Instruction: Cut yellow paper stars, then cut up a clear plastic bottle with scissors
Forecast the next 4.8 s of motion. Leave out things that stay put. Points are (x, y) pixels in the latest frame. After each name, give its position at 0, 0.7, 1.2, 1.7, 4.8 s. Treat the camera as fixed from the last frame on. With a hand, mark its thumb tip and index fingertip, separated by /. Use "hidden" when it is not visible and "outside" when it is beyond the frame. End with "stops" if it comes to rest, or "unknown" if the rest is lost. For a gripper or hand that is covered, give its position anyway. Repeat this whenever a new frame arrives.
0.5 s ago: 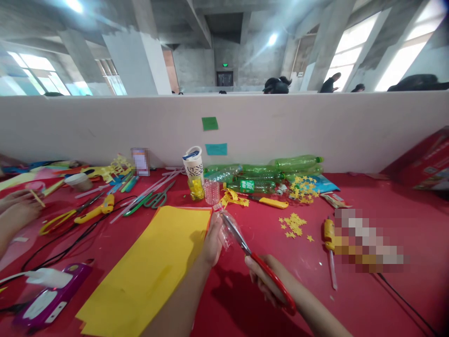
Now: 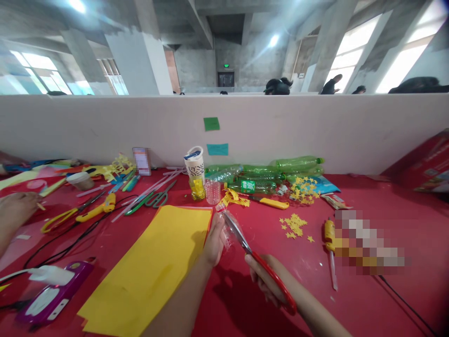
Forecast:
red-handled scissors: (255, 257) (256, 257) (264, 253) (266, 257) (265, 270)
clear plastic bottle top section: (225, 225) (219, 221) (221, 227) (222, 226) (234, 230)
right hand: (244, 254)/(254, 278) (250, 256)/(251, 277) (251, 255)/(261, 271) (252, 270)/(269, 271) (254, 271)/(265, 291)

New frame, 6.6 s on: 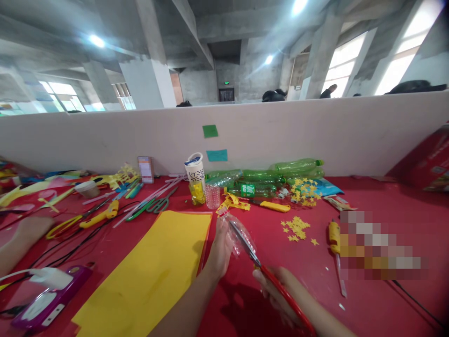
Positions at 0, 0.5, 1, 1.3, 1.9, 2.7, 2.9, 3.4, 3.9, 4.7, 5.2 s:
red-handled scissors: (263, 270) (263, 267) (263, 269) (272, 264) (265, 269) (264, 270) (264, 270) (263, 269) (262, 272) (263, 269) (263, 268)
clear plastic bottle top section: hidden (237, 233) (233, 230) (216, 224) (218, 224) (225, 227) (224, 227) (224, 227) (220, 225) (229, 230) (232, 231)
right hand: (249, 267)/(265, 294) (254, 263)/(265, 291) (254, 267)/(264, 299) (258, 274)/(280, 280) (254, 275)/(274, 290) (252, 270)/(265, 293) (253, 270)/(265, 294) (250, 269)/(266, 294) (248, 274)/(267, 297) (250, 270)/(265, 293) (250, 269)/(266, 293)

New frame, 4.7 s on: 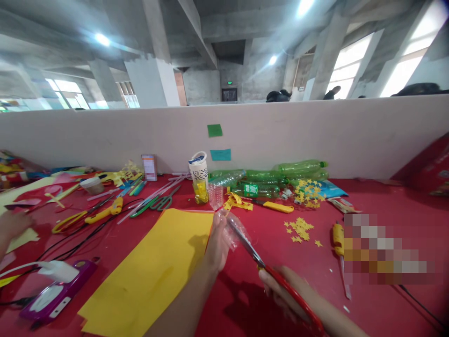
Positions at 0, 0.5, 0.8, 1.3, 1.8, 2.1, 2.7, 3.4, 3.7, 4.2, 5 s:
clear plastic bottle top section: (233, 228) (236, 230) (237, 230) (238, 229) (240, 230) (239, 230) (220, 222) (225, 225) (226, 225) (224, 225) (228, 228)
left hand: (223, 217)/(225, 211) (222, 216)/(228, 212) (226, 217)/(237, 215) (229, 219)/(237, 216) (231, 221)/(236, 215) (232, 222)/(233, 214) (212, 214)/(213, 212) (219, 216)/(223, 215) (220, 217)/(224, 214) (217, 217)/(219, 212) (221, 219)/(220, 210)
right hand: (255, 269)/(269, 293) (254, 268)/(270, 292) (259, 265)/(270, 291) (259, 262)/(270, 290) (258, 263)/(272, 291) (260, 262)/(271, 292) (261, 280)/(282, 285) (255, 273)/(270, 294) stops

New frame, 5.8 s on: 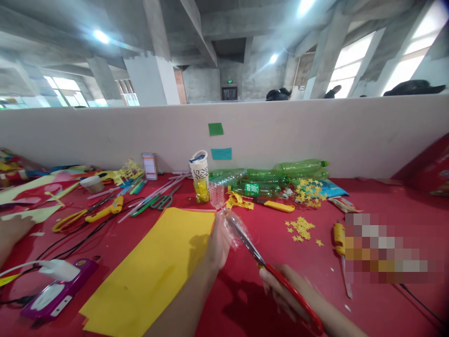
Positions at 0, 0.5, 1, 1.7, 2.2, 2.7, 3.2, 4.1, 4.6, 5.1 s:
clear plastic bottle top section: (234, 227) (236, 228) (238, 230) (238, 231) (221, 224) (225, 224) (227, 224) (230, 226) (228, 226) (233, 228)
left hand: (222, 213)/(232, 212) (225, 214)/(234, 212) (229, 217)/(241, 218) (227, 216)/(231, 213) (212, 212)/(214, 212) (216, 212)/(221, 212) (221, 214)/(224, 211) (221, 215)/(223, 210) (221, 216)/(222, 211) (221, 213)/(227, 212)
right hand: (256, 267)/(268, 292) (254, 267)/(269, 291) (257, 262)/(270, 288) (259, 264)/(269, 291) (264, 273)/(286, 281) (261, 268)/(274, 291) (258, 268)/(272, 292) stops

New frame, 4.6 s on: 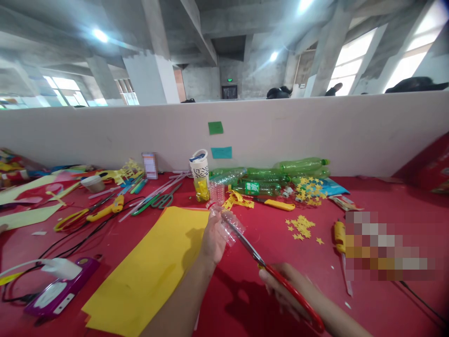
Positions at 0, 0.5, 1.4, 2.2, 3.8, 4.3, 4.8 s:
red-handled scissors: (267, 267) (267, 266) (268, 264) (269, 264) (271, 250) (274, 262) (274, 263)
clear plastic bottle top section: (229, 225) (234, 227) (235, 227) (238, 228) (225, 222) (224, 219) (230, 223)
left hand: (222, 215)/(223, 210) (221, 211)/(227, 211) (225, 215)/(229, 211) (228, 215)/(236, 214) (212, 209)/(222, 206) (218, 210)/(221, 211) (222, 212)/(224, 211)
right hand: (256, 268)/(270, 291) (255, 267)/(270, 291) (256, 265)/(272, 289) (255, 266)/(272, 288) (260, 257)/(280, 270) (262, 272)/(284, 279) (262, 268)/(278, 285)

